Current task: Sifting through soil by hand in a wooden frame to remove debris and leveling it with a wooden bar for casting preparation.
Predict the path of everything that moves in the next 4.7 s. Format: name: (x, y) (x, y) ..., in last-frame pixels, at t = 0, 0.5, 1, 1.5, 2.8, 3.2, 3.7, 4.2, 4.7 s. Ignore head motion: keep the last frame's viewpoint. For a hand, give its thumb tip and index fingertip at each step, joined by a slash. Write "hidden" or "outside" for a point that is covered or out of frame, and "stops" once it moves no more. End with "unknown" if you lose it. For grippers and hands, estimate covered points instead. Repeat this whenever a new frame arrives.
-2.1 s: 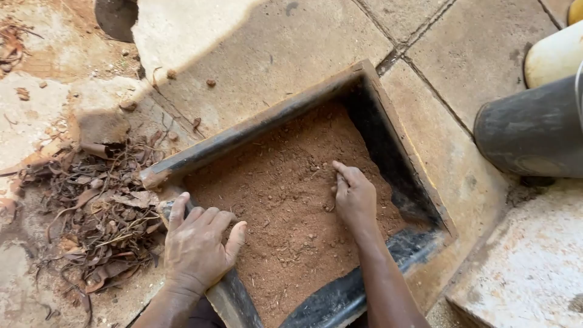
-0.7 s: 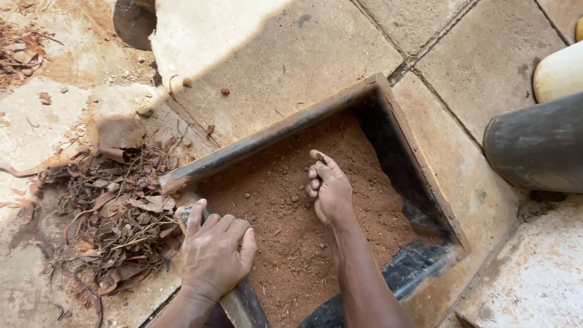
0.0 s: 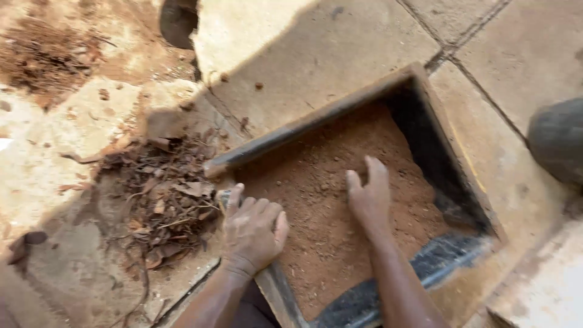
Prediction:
right hand: (353, 175)/(368, 158) (368, 231)/(378, 207) (336, 260)/(341, 238) (399, 227)/(390, 214) (321, 183)/(312, 174) (328, 154)/(326, 147) (333, 166)/(331, 160) (316, 159)/(316, 153) (297, 166)/(307, 153)

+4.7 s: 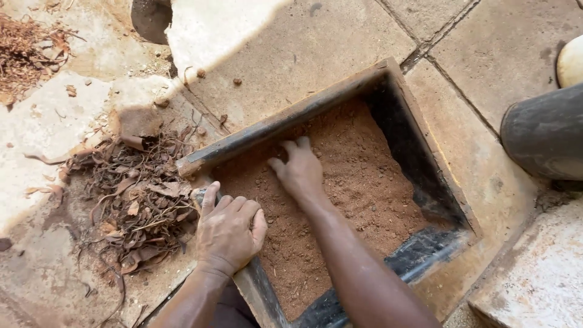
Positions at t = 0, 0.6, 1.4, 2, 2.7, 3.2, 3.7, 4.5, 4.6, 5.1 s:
left hand: (257, 208)/(257, 209) (256, 207)/(255, 208) (255, 208)/(254, 208) (254, 209)/(254, 212) (253, 210)/(253, 213) (254, 207)/(253, 209) (262, 213)/(260, 196) (256, 211)/(255, 216) stops
right hand: (273, 159)/(283, 146) (318, 139)/(323, 126) (344, 131)/(346, 126) (362, 154)/(353, 144) (359, 145)/(352, 139) (297, 158)/(294, 151) (238, 185)/(240, 131) (265, 160)/(274, 150) (301, 153)/(308, 148) (273, 155)/(276, 154)

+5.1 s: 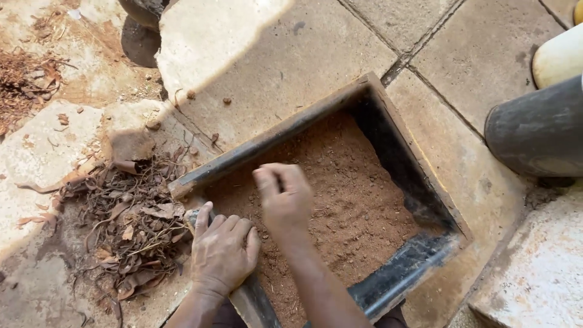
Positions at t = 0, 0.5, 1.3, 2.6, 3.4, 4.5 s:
black wooden-framed tray of soil: (326, 219) (317, 221) (316, 218) (324, 220) (323, 215) (313, 216)
left hand: (251, 227)/(249, 229) (247, 229)/(248, 232) (246, 226)/(247, 228) (260, 228)/(238, 197) (254, 223)/(251, 225) (246, 225)/(250, 228)
right hand: (261, 172)/(264, 171) (328, 173)/(332, 169) (361, 175)/(361, 171) (212, 191)/(223, 150) outside/(283, 293) (370, 237)/(387, 214)

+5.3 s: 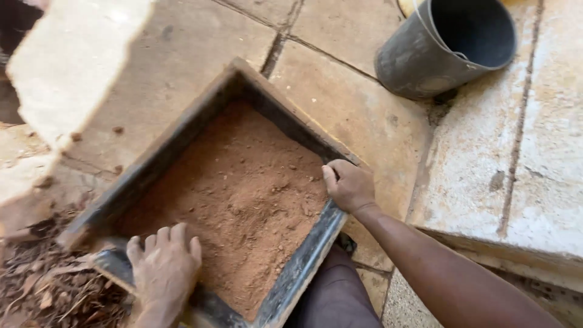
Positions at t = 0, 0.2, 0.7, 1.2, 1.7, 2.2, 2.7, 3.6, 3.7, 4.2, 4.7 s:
black wooden-framed tray of soil: (232, 205) (228, 203) (231, 200) (232, 202) (232, 207) (238, 209) (241, 213) (237, 213) (236, 211) (236, 215) (237, 216)
left hand: (194, 241)/(179, 230) (295, 231)/(290, 213) (299, 215)/(292, 221) (308, 211)/(314, 197) (290, 178)/(297, 165) (237, 206)/(198, 199) (227, 172)/(218, 147) (269, 191)/(270, 177) (276, 207)/(284, 196) (244, 164)/(238, 136) (233, 178)/(232, 167)
right hand: (327, 169)/(326, 173) (325, 170)/(327, 178) (325, 173)/(327, 176) (326, 171)/(329, 176) (328, 171)/(330, 175) (330, 172)/(333, 184) (327, 176)/(329, 181) stops

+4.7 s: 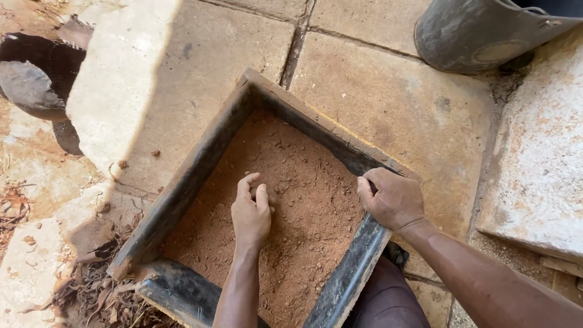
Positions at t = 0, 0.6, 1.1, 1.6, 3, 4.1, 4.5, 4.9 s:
black wooden-framed tray of soil: (270, 228) (284, 213) (276, 217) (271, 224) (266, 207) (275, 211) (278, 213) (282, 210)
left hand: (263, 189)/(261, 177) (285, 212)/(287, 196) (254, 204)/(252, 198) (254, 191)/(247, 180) (194, 173)/(172, 175) (200, 171)/(181, 173) (200, 172)/(181, 176) (204, 170)/(185, 174)
right hand: (362, 182)/(365, 188) (368, 180)/(371, 187) (363, 184)/(368, 189) (361, 178)/(366, 184) (363, 180)/(368, 184) (375, 188)/(381, 192) (378, 189)/(383, 193) (382, 189)/(389, 194)

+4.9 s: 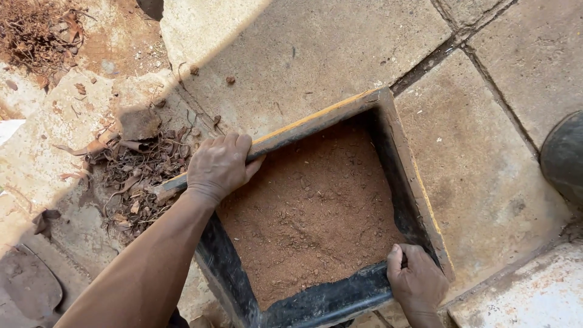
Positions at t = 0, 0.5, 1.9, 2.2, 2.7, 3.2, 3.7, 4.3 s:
black wooden-framed tray of soil: (310, 223) (310, 223) (296, 241) (288, 260) (280, 264) (279, 270) (269, 267) (269, 266)
left hand: (261, 151)/(241, 143) (260, 152)/(240, 151) (244, 241)/(242, 236) (235, 236)/(234, 232) (236, 241)/(227, 241) (232, 245)/(226, 246) (226, 246)/(220, 246) (228, 248)/(219, 247)
right hand: (399, 250)/(401, 254) (399, 246)/(400, 245) (406, 249)/(409, 244) (359, 225)/(362, 213) (311, 200)/(314, 189) (291, 184)/(292, 177) (313, 200)/(313, 190) (320, 204)/(321, 196)

